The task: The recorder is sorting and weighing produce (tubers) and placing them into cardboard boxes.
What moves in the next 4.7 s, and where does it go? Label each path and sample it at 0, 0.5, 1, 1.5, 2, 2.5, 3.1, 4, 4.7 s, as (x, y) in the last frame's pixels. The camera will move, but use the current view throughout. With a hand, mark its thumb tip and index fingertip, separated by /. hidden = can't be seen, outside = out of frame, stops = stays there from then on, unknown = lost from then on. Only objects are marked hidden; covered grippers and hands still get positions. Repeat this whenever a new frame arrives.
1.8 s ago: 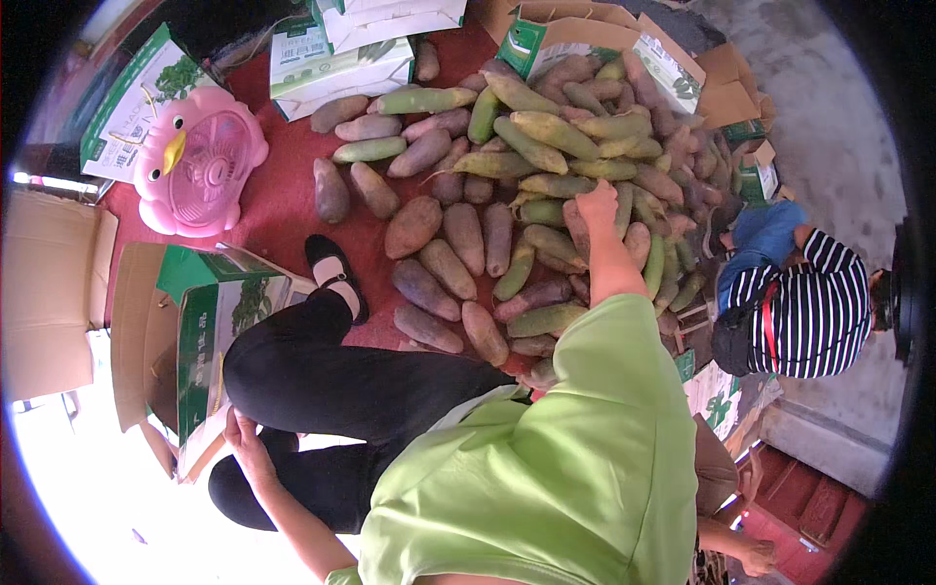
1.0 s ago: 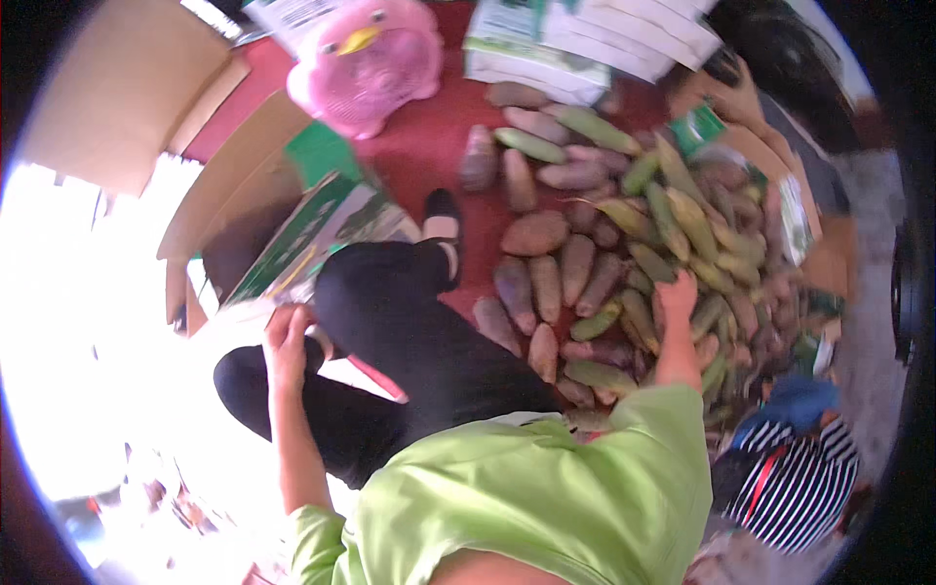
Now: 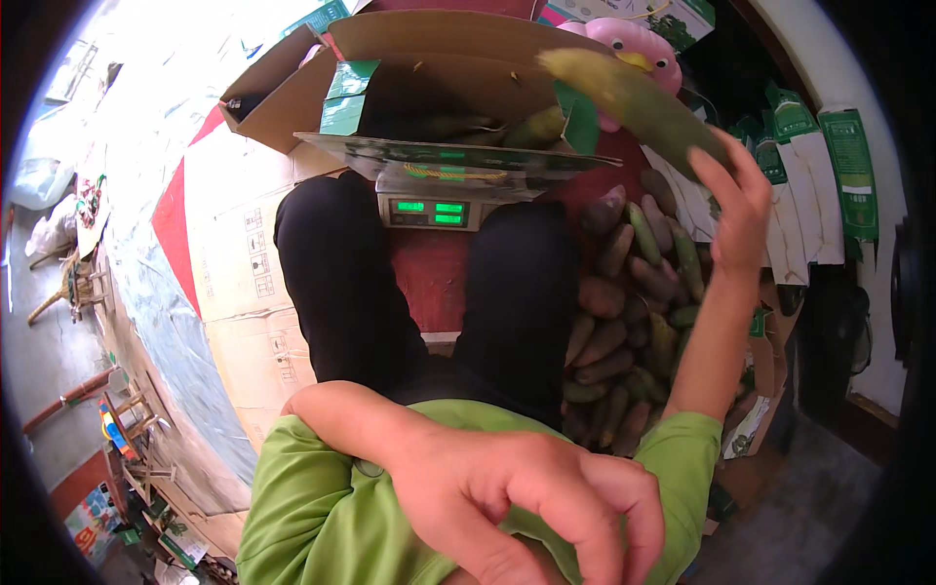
left hand: outside outside (538, 574)/(542, 569) outside outside outside (561, 524)/(560, 523) (438, 329)/(455, 312) (388, 134)/(395, 112)
right hand: (701, 157)/(699, 134) (637, 248)/(641, 238) (526, 366)/(531, 370) (527, 368)/(531, 365) (524, 386)/(527, 384) (541, 404)/(545, 397) (580, 451)/(585, 450) (607, 463)/(609, 462) (722, 435)/(725, 431)

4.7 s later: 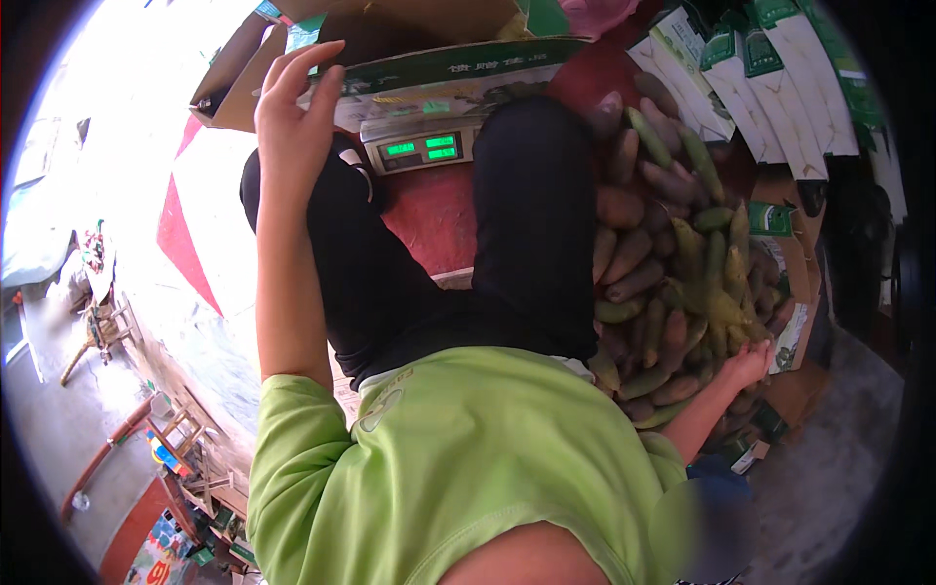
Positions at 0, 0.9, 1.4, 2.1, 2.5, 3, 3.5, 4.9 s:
green and white cardboard radish box: (431, 44) (431, 44) (431, 44) (425, 50) (426, 65) (417, 72) (293, 116) (265, 414)
left hand: (337, 68)/(339, 48) (334, 90)/(340, 63) (272, 89)/(272, 73) (263, 72)/(287, 72) (275, 72)/(293, 78) (277, 76)/(299, 79) (199, 199)/(220, 188) (207, 458)/(206, 448)
right hand: (766, 342)/(769, 337) (699, 272)/(696, 268) (693, 235)/(690, 234) (589, 37)/(578, 41) (589, 37)/(575, 40) (583, 22)/(570, 27) outside (260, 314)/(267, 308)

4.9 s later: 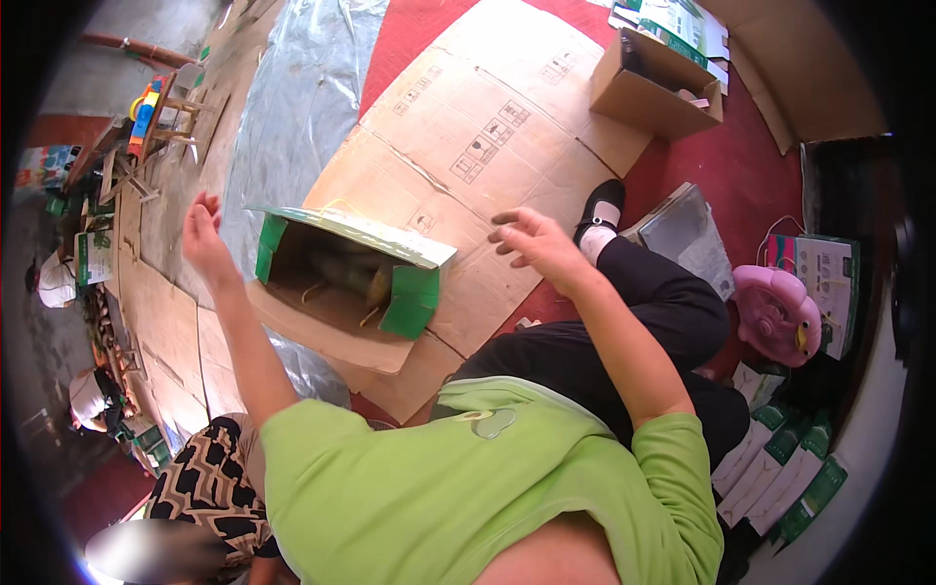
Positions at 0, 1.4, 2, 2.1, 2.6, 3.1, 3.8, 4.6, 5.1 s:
green and white cardboard radish box: (813, 500) (813, 500) (813, 500) (813, 500) (813, 500) (819, 489) (825, 523) (854, 407) (812, 338)
left hand: (200, 215)/(209, 203) (475, 243)/(470, 226) (748, 320)/(764, 316) (733, 326)/(748, 322) (714, 309)/(728, 303) (713, 312)/(726, 305) (724, 316)/(738, 313) (735, 285)/(757, 273) (759, 254)/(804, 220)
right hand: (495, 232)/(487, 224) (746, 438)/(747, 433) (753, 466)/(754, 465) (762, 472)/(761, 472) (797, 494)/(791, 503) (807, 497)/(803, 499) unknown

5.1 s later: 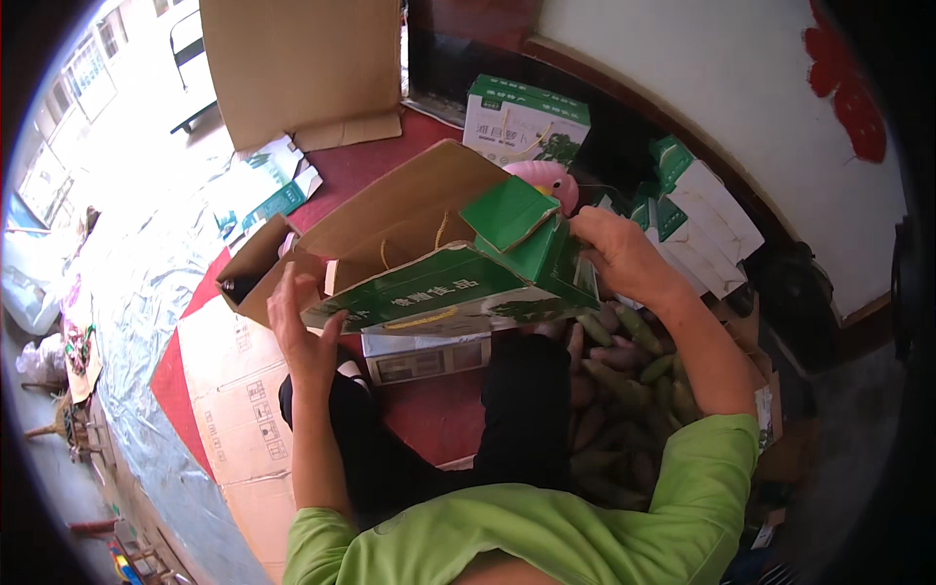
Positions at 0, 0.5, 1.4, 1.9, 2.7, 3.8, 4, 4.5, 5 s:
green and white cardboard radish box: (439, 256) (427, 264) (409, 288) (422, 288) (421, 281) (440, 286) (436, 285) (435, 284) (447, 278)
left hand: (334, 316)/(292, 274) (391, 328)/(402, 312) (412, 337)/(420, 323) (408, 333)/(419, 318) (405, 331)/(419, 316) (391, 324)/(404, 307) (377, 327)/(392, 308) (378, 331)/(394, 314) (394, 330)/(404, 315)
right hand: (588, 252)/(576, 233) (554, 273)/(547, 255) (487, 277)/(501, 234) (546, 269)/(544, 249) (508, 271)/(522, 248) (558, 354)/(567, 344) (580, 413)/(588, 403) (632, 467)/(653, 462) (625, 458)/(635, 459)

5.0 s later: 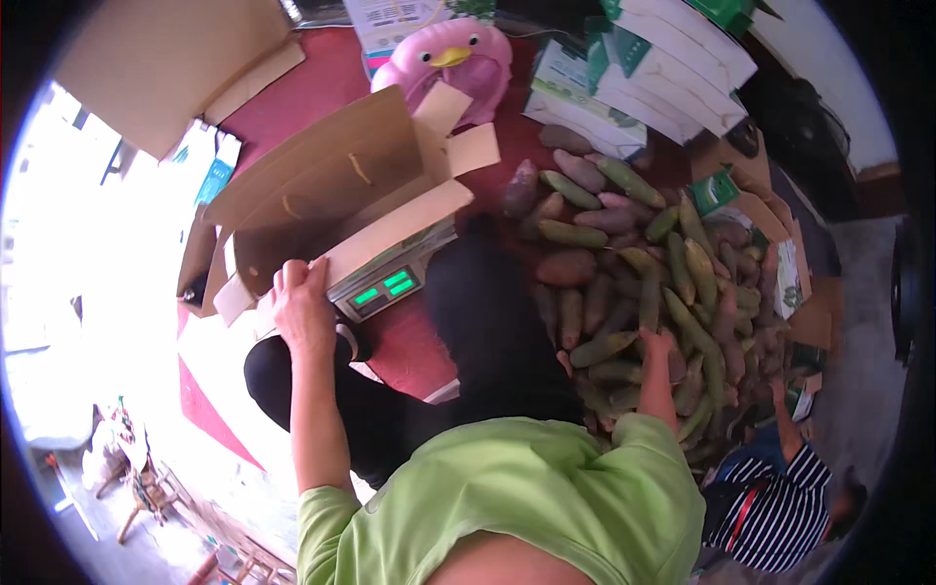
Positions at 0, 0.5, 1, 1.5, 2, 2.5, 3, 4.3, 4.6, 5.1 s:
green and white cardboard radish box: (344, 205) (317, 231) (322, 221) (322, 220) (337, 219) (316, 231) (328, 220) (325, 222) (331, 221) (335, 219)
long dark green radish: (651, 297) (484, 156) (306, 251) hidden hidden hidden hidden hidden hidden hidden
tapered green radish: (603, 348) (603, 348) (603, 348) (603, 348) (603, 348) (603, 348) (611, 324) hidden hidden hidden
left hand: (310, 289)/(315, 267) (314, 285)/(316, 269) (313, 285)/(317, 272) (303, 286)/(310, 263) (299, 291)/(306, 263) (291, 303)/(298, 269) (293, 299)/(302, 271) (307, 285)/(312, 267) (302, 283)/(308, 261) (294, 287)/(297, 263)
right hand: (637, 326)/(648, 323) (562, 192)/(569, 152) (334, 220)/(329, 209) (424, 170)/(425, 153) (549, 303)/(550, 297) (597, 327)/(609, 335) (579, 324)/(595, 326) (335, 198)/(330, 165) (521, 191)/(525, 175) (617, 295)/(626, 283)

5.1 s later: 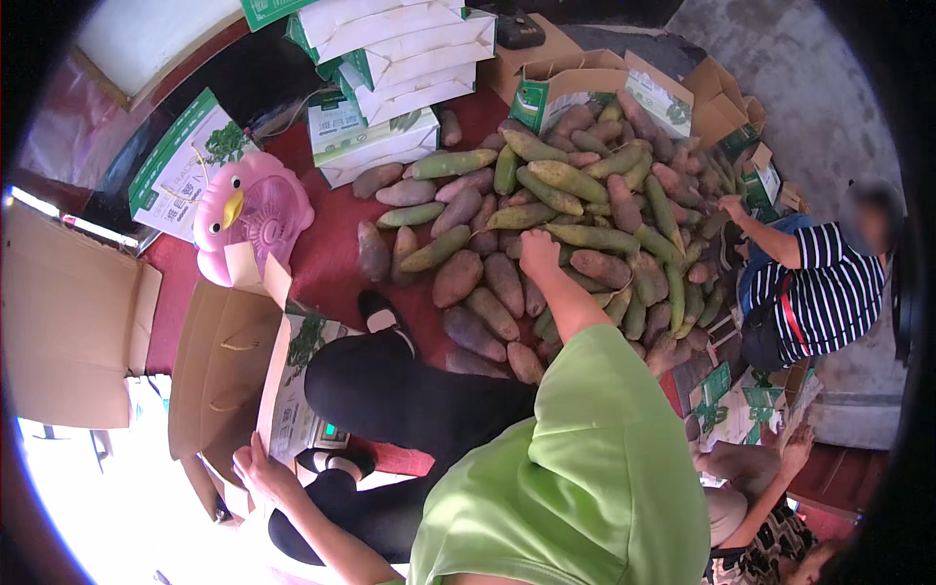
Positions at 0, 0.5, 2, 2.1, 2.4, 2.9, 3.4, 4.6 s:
long green radish: (592, 237) (590, 239) (512, 201) (470, 191) (268, 252) (251, 404) hidden hidden
right hand: (526, 257)/(526, 241) (545, 246)/(539, 225) (509, 206)/(513, 179) (471, 198)/(477, 166) (282, 268)/(261, 221) (215, 366)/(205, 345) (416, 280)/(414, 269) (515, 285)/(514, 274)

